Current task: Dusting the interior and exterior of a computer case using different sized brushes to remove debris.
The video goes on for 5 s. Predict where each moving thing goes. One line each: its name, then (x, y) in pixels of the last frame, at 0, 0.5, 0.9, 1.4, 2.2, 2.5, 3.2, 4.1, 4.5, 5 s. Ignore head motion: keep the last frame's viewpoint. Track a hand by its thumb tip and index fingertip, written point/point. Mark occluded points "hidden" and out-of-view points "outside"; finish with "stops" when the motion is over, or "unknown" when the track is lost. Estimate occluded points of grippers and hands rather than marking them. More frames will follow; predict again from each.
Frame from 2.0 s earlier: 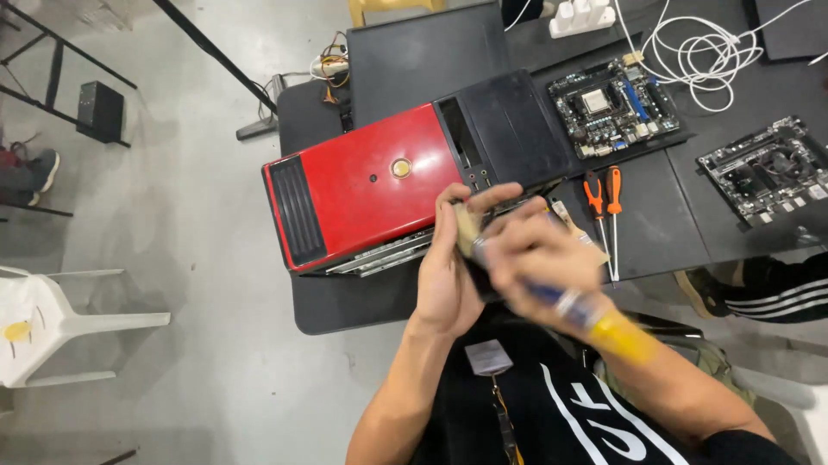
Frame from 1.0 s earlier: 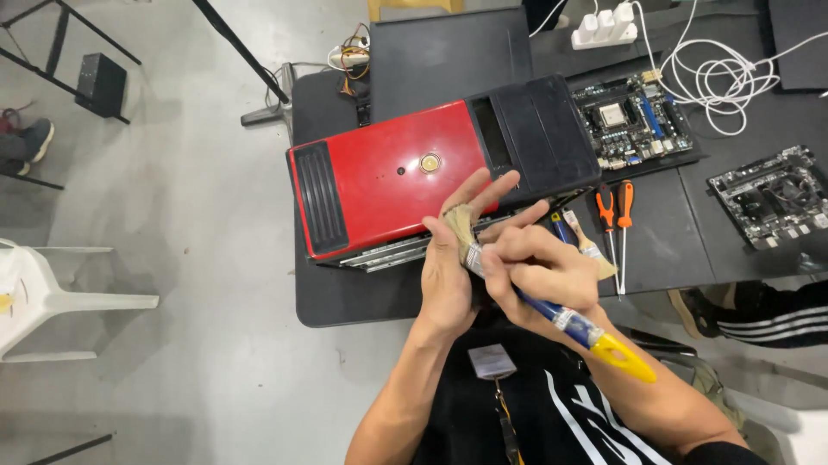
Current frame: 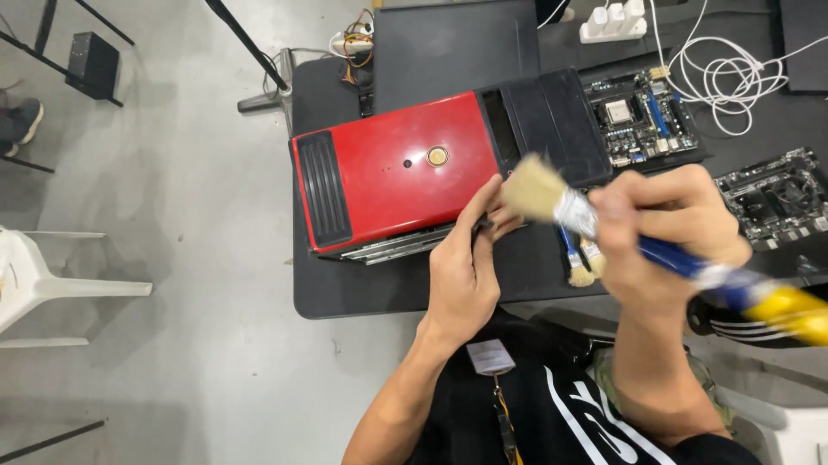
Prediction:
large paintbrush with blue and yellow handle: (673, 257) (698, 221) (611, 312) (612, 315) (525, 103) (549, 117) (554, 117) (562, 91) (568, 61) (547, 44)
black plastic drive bay cover: (483, 235) (478, 250) (465, 236) (461, 220) (455, 65) stops
left hand: (485, 226)/(496, 179) (487, 219)/(502, 183) (469, 190)/(488, 169) (460, 188)/(457, 174) (472, 74)/(461, 80) (469, 78)/(470, 75) (471, 75)/(470, 71) (472, 75)/(472, 72) (470, 78)/(469, 73) (467, 80)/(467, 77)
right hand: (595, 200)/(608, 230) (643, 156)/(642, 197) (520, 270)/(564, 294) (549, 264)/(574, 291) (522, 98)/(516, 97) (524, 124)/(516, 125) (527, 116)/(521, 117) (546, 91)/(536, 93) (551, 69)/(544, 75) (532, 59)/(539, 65)

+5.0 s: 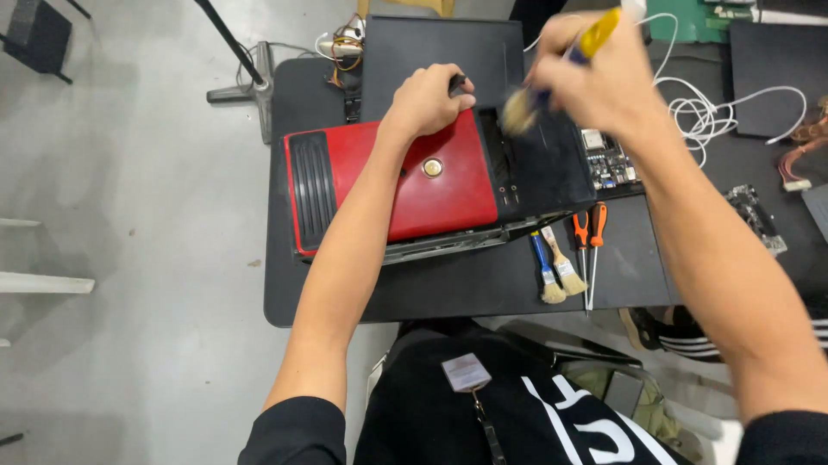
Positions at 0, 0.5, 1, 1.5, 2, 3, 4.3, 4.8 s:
large paintbrush with blue and yellow handle: (556, 75) (519, 92) (544, 93) (557, 130) (566, 184) (577, 114) (546, 124) (564, 114)
right hand: (541, 87)/(547, 94) (511, 78)/(507, 89) (539, 77)/(529, 82) (541, 132)/(536, 138) (531, 171)/(537, 179) (572, 100)/(572, 92) (538, 122)/(535, 115) (551, 111)/(550, 103)

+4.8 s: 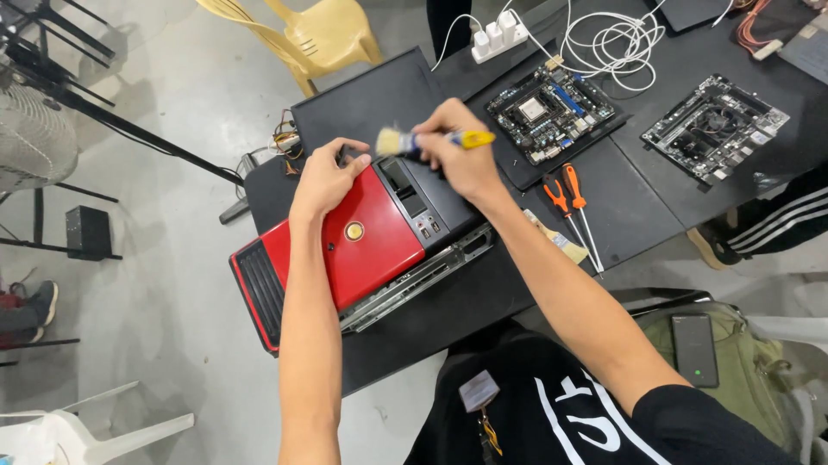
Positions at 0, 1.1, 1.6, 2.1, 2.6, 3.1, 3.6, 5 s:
large paintbrush with blue and yellow handle: (433, 141) (443, 186) (384, 197) (405, 175) (427, 128) (436, 147) (424, 131) (433, 139)
black plastic drive bay cover: (344, 156) (346, 154) (349, 154) (346, 152) (325, 162) (321, 177) (324, 175) (329, 363)
left hand: (367, 159)/(367, 150) (366, 161)/(365, 151) (376, 167)/(366, 147) (370, 164)/(367, 148) (338, 148)/(349, 147) (325, 142)/(346, 149) (320, 131)/(346, 140) (281, 348)/(312, 357)
right hand: (419, 145)/(417, 138) (432, 175)/(430, 177) (374, 199)/(374, 199) (390, 195)/(387, 196) (413, 124)/(412, 120) (423, 136)/(425, 134) (408, 130)/(406, 125) (416, 127)/(415, 138)

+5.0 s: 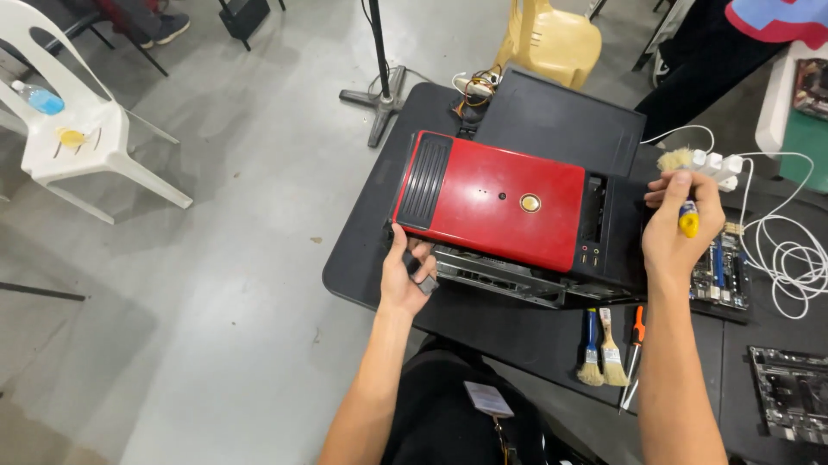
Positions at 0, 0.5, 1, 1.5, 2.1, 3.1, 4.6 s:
large paintbrush with blue and yellow handle: (683, 194) (649, 174) (651, 180) (636, 220) (694, 231) (656, 187) (559, 320)
black plastic drive bay cover: (415, 269) (427, 262) (423, 262) (423, 260) (420, 261) (573, 142) (650, 210)
left hand: (395, 224)/(408, 252) (423, 220)/(417, 228) (422, 219)/(408, 242) (420, 213)/(413, 237) (428, 211)/(414, 231) (573, 142)/(560, 138) (632, 215)/(658, 167)
right hand: (685, 173)/(665, 180) (627, 171)/(625, 176) (648, 168)/(634, 158) (643, 181)/(620, 214) (714, 189)/(666, 226) (687, 156)/(674, 168) (636, 226)/(653, 212)

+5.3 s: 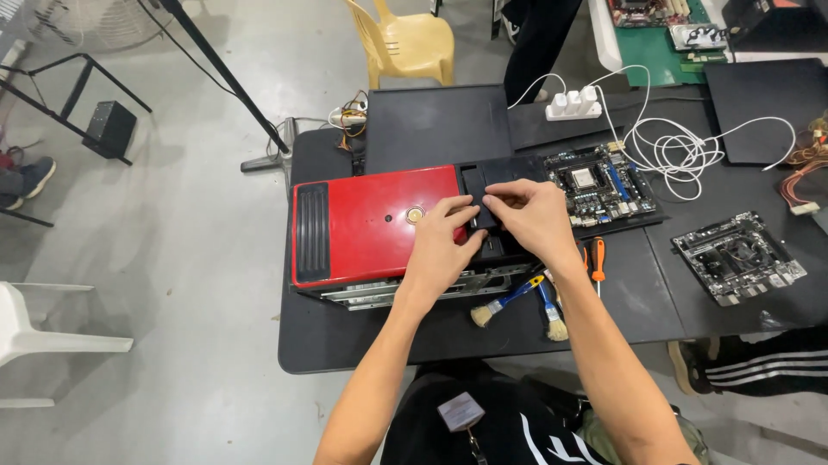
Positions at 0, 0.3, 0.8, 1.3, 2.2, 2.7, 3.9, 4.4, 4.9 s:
left hand: (481, 234)/(481, 208) (477, 228)/(478, 204) (474, 227)/(477, 205) (474, 219)/(476, 197) (482, 244)/(475, 199) (471, 254)/(476, 193) (470, 258)/(475, 200) (467, 266)/(479, 200) (474, 246)/(461, 174)
right hand: (490, 201)/(487, 191) (487, 198)/(483, 187) (484, 201)/(484, 186) (488, 218)/(481, 196) (488, 226)/(476, 203) (486, 230)/(476, 197) (533, 213)/(523, 153) (496, 172)/(474, 133) (495, 143)/(492, 113)

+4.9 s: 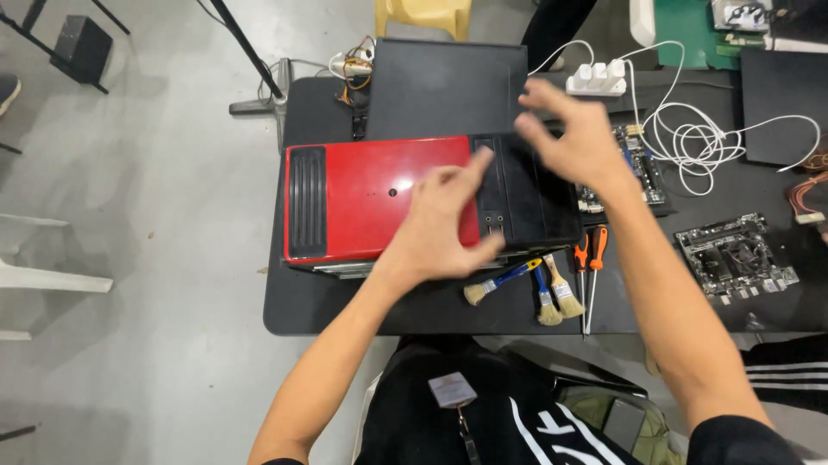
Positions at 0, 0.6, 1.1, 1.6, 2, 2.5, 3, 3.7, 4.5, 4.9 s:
large paintbrush with blue and yellow handle: (503, 279) (503, 279) (523, 286) (552, 146) (538, 201) (519, 261) (551, 142) (577, 239) (676, 268) (686, 277)
left hand: (488, 232)/(484, 152) (498, 145)/(467, 152) (479, 120)/(456, 144) (473, 111)/(455, 133) (469, 117)/(455, 135) (474, 114)/(460, 132) (492, 125)/(470, 143) (496, 119)/(474, 125) (462, 244)/(479, 238) (452, 226)/(472, 232)
right hand: (523, 118)/(525, 83) (585, 227)/(573, 243) (513, 285)/(514, 286) (519, 156)/(520, 155) (504, 197)/(511, 199) (507, 224)/(514, 226) (533, 146)/(534, 150) (542, 239)/(546, 243) (655, 242)/(645, 255) (662, 247)/(654, 263)

